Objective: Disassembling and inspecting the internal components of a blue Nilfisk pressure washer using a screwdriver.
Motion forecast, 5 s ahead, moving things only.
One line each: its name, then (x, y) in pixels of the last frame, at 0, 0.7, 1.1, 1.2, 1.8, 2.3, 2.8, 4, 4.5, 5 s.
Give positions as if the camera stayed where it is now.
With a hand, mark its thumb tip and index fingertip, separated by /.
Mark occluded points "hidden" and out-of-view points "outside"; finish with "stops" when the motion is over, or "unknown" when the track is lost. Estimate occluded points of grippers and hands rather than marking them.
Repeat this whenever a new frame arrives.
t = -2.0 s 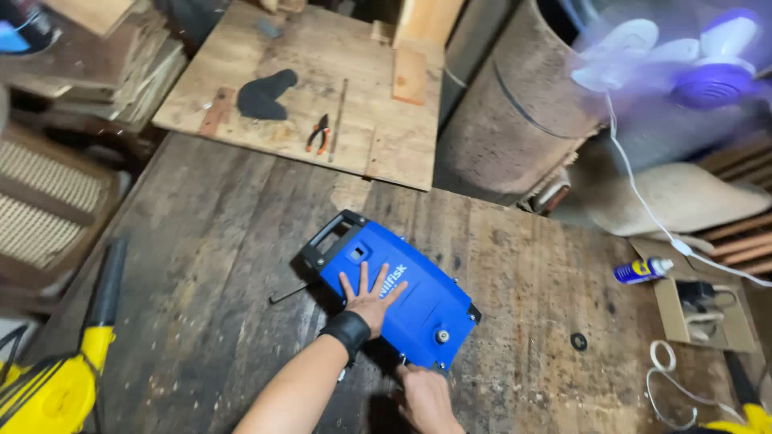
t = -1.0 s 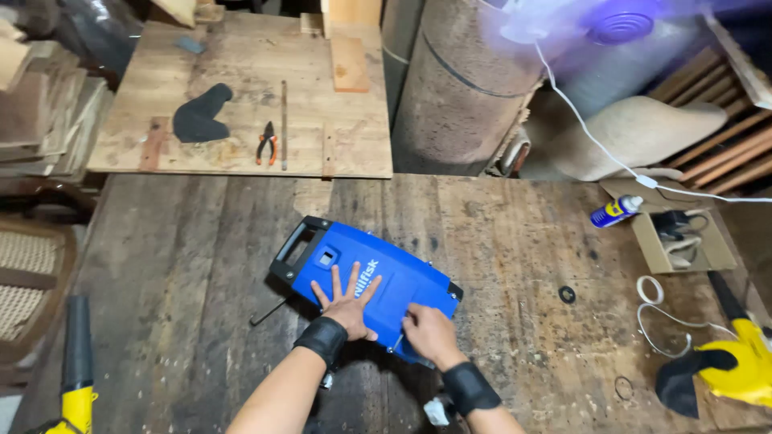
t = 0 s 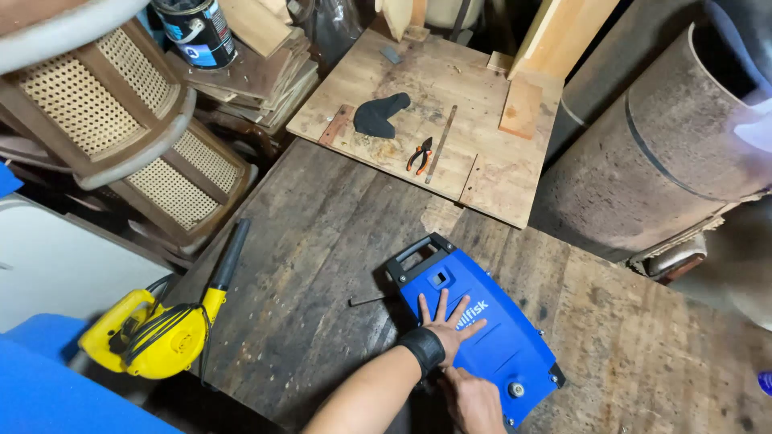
small silver hex key: (478, 411) (482, 409) (461, 398) (462, 399) (469, 407) (475, 414) hidden outside outside outside
left hand: (451, 371)/(485, 321) (452, 384)/(484, 324) (447, 379)/(479, 321) (447, 378)/(479, 320) (449, 378)/(482, 322) (448, 381)/(482, 324) (477, 407)/(488, 323) (507, 433)/(500, 343) (507, 433)/(499, 343) (481, 418)/(493, 332)
right hand: (444, 384)/(444, 374) (501, 412)/(507, 426) (433, 416)/(447, 420) (428, 408)/(442, 405) (461, 370)/(466, 372) (480, 431)/outside (494, 433)/outside outside outside outside

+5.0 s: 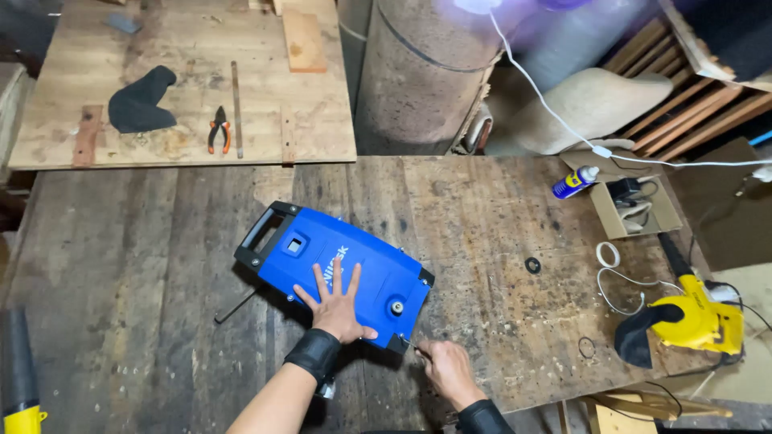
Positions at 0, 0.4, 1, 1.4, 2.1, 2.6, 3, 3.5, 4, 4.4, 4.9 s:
small silver hex key: (411, 345) (415, 340) (409, 345) (404, 343) (417, 327) (396, 375) (379, 413) (382, 404) (414, 332) stops
right hand: (421, 354)/(422, 355) (423, 347)/(428, 351) (413, 360)/(420, 357) (398, 370)/(400, 362) (426, 319)/(431, 319) (427, 369)/(427, 366) (408, 415)/(406, 403) (402, 404)/(395, 399) (427, 336)/(427, 331) stops

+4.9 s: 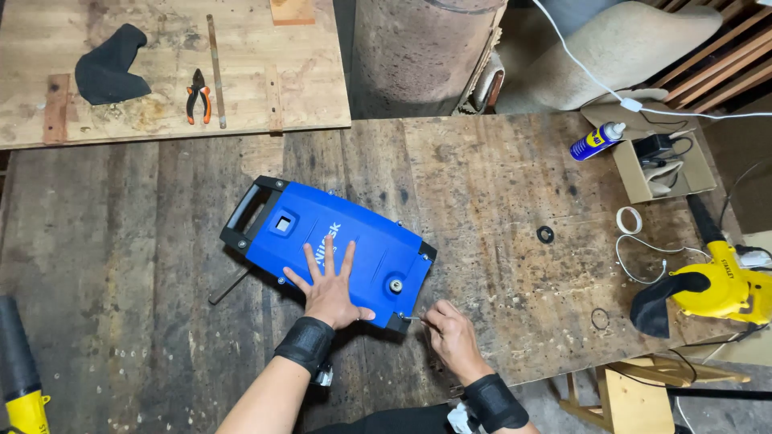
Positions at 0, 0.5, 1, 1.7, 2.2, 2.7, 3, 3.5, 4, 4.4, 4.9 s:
small silver hex key: (415, 319) (412, 327) (416, 322) (421, 315) (415, 311) (410, 305) (422, 311) (418, 306) (414, 301) (421, 316) (427, 282)
right hand: (431, 324)/(426, 318) (423, 337)/(423, 336) (379, 342)/(384, 338) (440, 312)/(450, 315) (386, 344)/(390, 333) (410, 281)/(420, 282) (438, 311)/(448, 312) (382, 331)/(389, 324) (421, 282)/(430, 283) (432, 324)/(443, 324) (444, 304)/(446, 293)

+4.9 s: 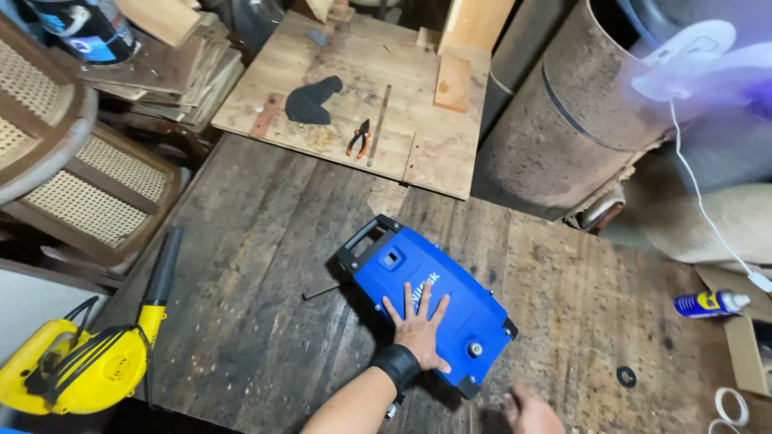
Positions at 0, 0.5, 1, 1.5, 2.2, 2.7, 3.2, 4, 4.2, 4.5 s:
blue Nilfisk pressure washer: (426, 303) (426, 305) (429, 296) (431, 297) (433, 291) stops
small silver hex key: (498, 365) (510, 339) (451, 379) (449, 387) (451, 382) (445, 388) (451, 375) (433, 375) (435, 377) (438, 380)
left hand: (447, 372)/(445, 293) (443, 375)/(448, 297) (434, 355)/(446, 286) (426, 375)/(449, 299) (426, 371)/(448, 295) (424, 366)/(447, 291) (424, 365)/(446, 292) (417, 357)/(435, 298) (419, 357)/(434, 299) (403, 365)/(436, 302)
right hand: (503, 397)/(508, 388) (512, 345)/(514, 343) (460, 394)/(467, 401) (459, 395)/(469, 399) (464, 393)/(468, 395) (459, 400)/(458, 396) (460, 387)/(463, 388) (431, 400)/(424, 389) (422, 378)/(419, 379) (431, 350)/(436, 346)

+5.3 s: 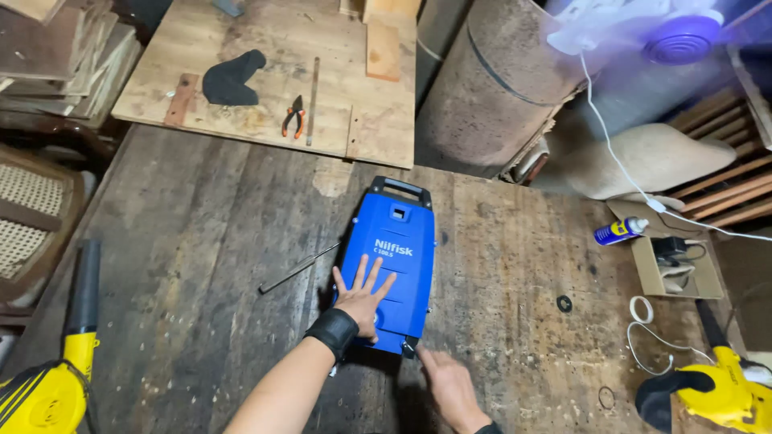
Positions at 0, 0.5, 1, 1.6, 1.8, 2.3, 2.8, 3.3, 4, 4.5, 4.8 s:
left hand: (372, 345)/(393, 273) (363, 340)/(393, 273) (372, 344)/(388, 274) (369, 348)/(394, 276) (361, 335)/(392, 278) (360, 329)/(394, 278) (359, 328)/(395, 276) (357, 325)/(392, 276) (364, 314)/(392, 269) stops
right hand: (432, 372)/(421, 353) (378, 365)/(381, 363) (410, 318)/(417, 319) (407, 384)/(403, 374) (379, 364)/(377, 360) (424, 328)/(432, 329) (413, 382)/(408, 372) (409, 327)/(414, 325) (425, 319)/(426, 326) (420, 316)/(430, 324) (432, 345)/(439, 354)

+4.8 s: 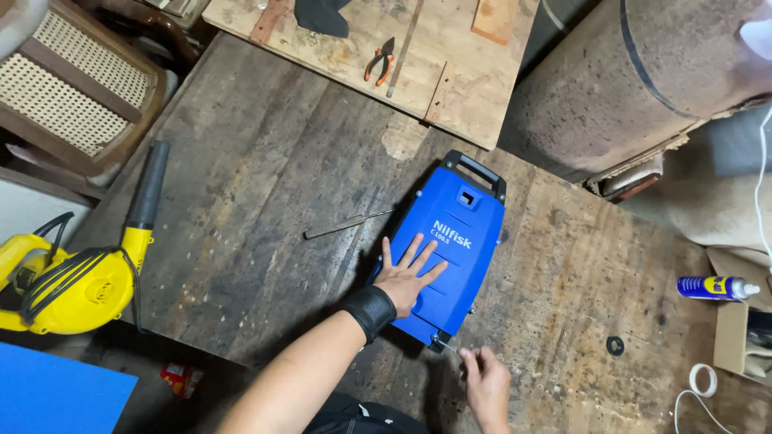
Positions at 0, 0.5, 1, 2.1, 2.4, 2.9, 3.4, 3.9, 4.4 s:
blue Nilfisk pressure washer: (444, 248) (444, 247) (445, 247) (447, 250) (444, 249) (444, 252) (444, 250) (420, 257) (424, 258)
small silver hex key: (446, 346) (439, 345) hidden (440, 343) hidden hidden hidden hidden (424, 325)
left hand: (402, 302)/(444, 263) (405, 300)/(447, 262) (406, 306)/(446, 265) (405, 304)/(449, 265) (417, 317)/(450, 267) (420, 325)/(454, 274) (432, 319)/(451, 271) (390, 297)/(427, 266) (402, 326)/(432, 262)
right hand: (463, 351)/(468, 363) (444, 375)/(444, 359) (410, 336)/(421, 339) (417, 370)/(428, 364) (418, 329)/(427, 328) (432, 319)/(440, 322) (496, 408)/(505, 422) (486, 367)/(491, 368) (449, 314)/(449, 324)

